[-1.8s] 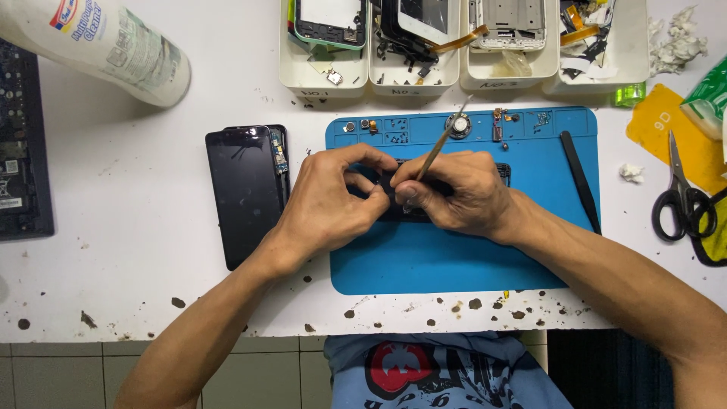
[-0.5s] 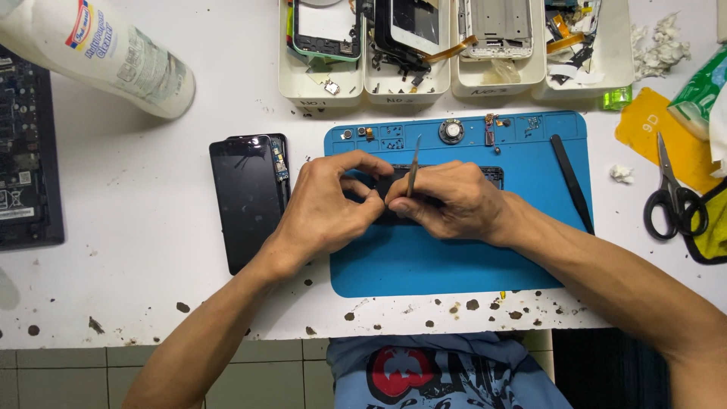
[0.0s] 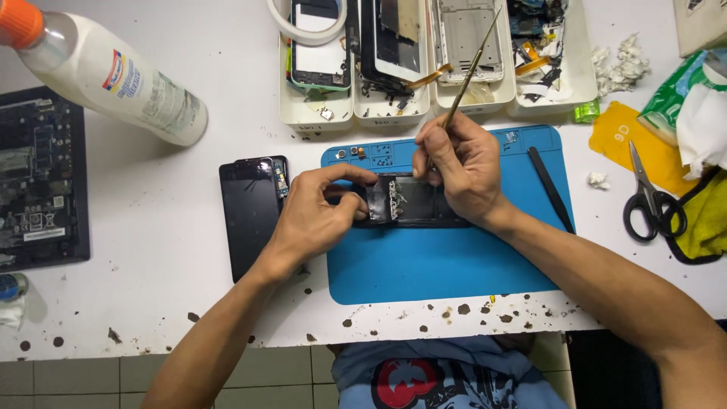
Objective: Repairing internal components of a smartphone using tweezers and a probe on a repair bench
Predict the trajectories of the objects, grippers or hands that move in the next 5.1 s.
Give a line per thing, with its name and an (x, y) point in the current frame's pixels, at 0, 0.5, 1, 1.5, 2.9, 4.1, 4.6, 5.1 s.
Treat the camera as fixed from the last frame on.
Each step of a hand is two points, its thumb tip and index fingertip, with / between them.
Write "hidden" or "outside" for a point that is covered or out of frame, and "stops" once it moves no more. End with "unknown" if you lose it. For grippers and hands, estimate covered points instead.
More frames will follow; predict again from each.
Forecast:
thin brass metal probe tool: (457, 100) (438, 94) (428, 106) (448, 103) (394, 103) (383, 112) (397, 108) (390, 131)
left hand: (350, 198)/(375, 179) (373, 199)/(377, 178) (378, 202)/(383, 188) (382, 206)/(384, 187) (371, 202)/(378, 188) (367, 198)/(372, 181) stops
right hand: (431, 127)/(417, 139) (415, 127)/(403, 137) (412, 132)/(400, 144) (425, 124)/(412, 135) (378, 136)/(372, 139) (373, 133)/(365, 146) (380, 140)/(370, 146) (374, 159)/(364, 158)

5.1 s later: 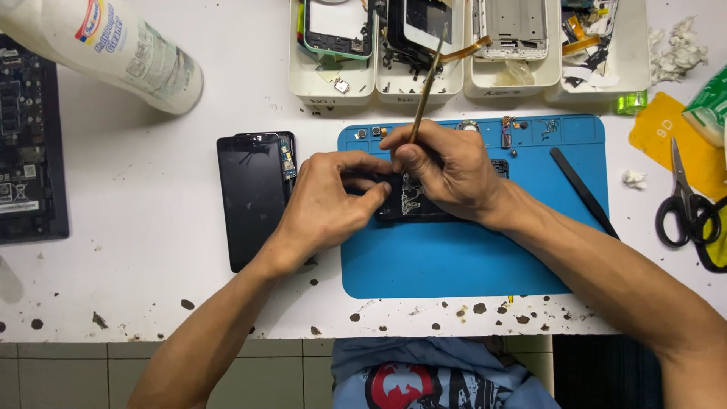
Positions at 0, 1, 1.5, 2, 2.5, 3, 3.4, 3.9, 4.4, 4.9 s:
thin brass metal probe tool: (420, 111) (410, 116) (433, 121) (466, 110) (450, 117) (441, 125) (440, 130) (426, 143) (425, 149) (429, 143)
right hand: (400, 144)/(386, 141) (395, 148)/(388, 151) (411, 145)/(401, 148) (421, 138)/(410, 144) (413, 143)/(402, 150) (407, 150)/(399, 154) (404, 156)/(394, 160) (400, 163)/(392, 169) (400, 164)/(392, 173) (406, 164)/(398, 170)

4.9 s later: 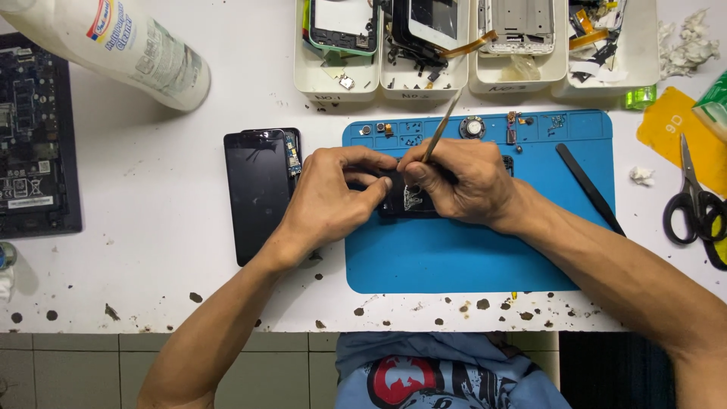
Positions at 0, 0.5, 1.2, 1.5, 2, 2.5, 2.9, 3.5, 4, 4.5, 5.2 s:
thin brass metal probe tool: (434, 140) (480, 103) (489, 159) (493, 163) (506, 166) (485, 179) (486, 184) (505, 174) (528, 103) (550, 88) (467, 92)
left hand: (385, 181)/(397, 161) (385, 183)/(398, 160) (386, 181)/(396, 160) (387, 182)/(398, 160) (387, 181)/(396, 161) (385, 181)/(396, 161) (386, 181)/(395, 162) (384, 182)/(395, 160) (388, 182)/(404, 164) (385, 180)/(407, 172) (389, 193)/(398, 173)
right hand: (410, 161)/(402, 167) (432, 136)/(418, 144) (424, 177)/(425, 173) (428, 179)/(427, 177) (433, 179)/(432, 176) (424, 185)/(423, 184) (423, 189)/(422, 188) (429, 188)/(430, 185) (486, 114)/(480, 111) (521, 88)/(504, 85) (433, 117)/(418, 117)

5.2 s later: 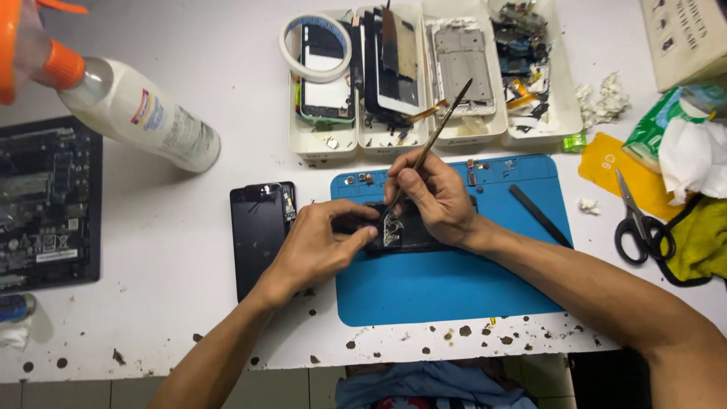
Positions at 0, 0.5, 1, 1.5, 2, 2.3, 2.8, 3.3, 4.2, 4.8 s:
thin brass metal probe tool: (427, 150) (397, 183) (397, 221) (403, 220) (421, 208) (403, 228) (412, 219) (409, 226) (409, 227) (423, 216)
right hand: (402, 171)/(391, 171) (375, 209)/(365, 206) (374, 229)/(364, 235) (380, 234)/(371, 240) (379, 229)/(368, 233) (376, 239)/(367, 246) (379, 233)/(369, 237) (376, 239)/(367, 243) (380, 240)/(370, 245) (388, 232)/(376, 238)

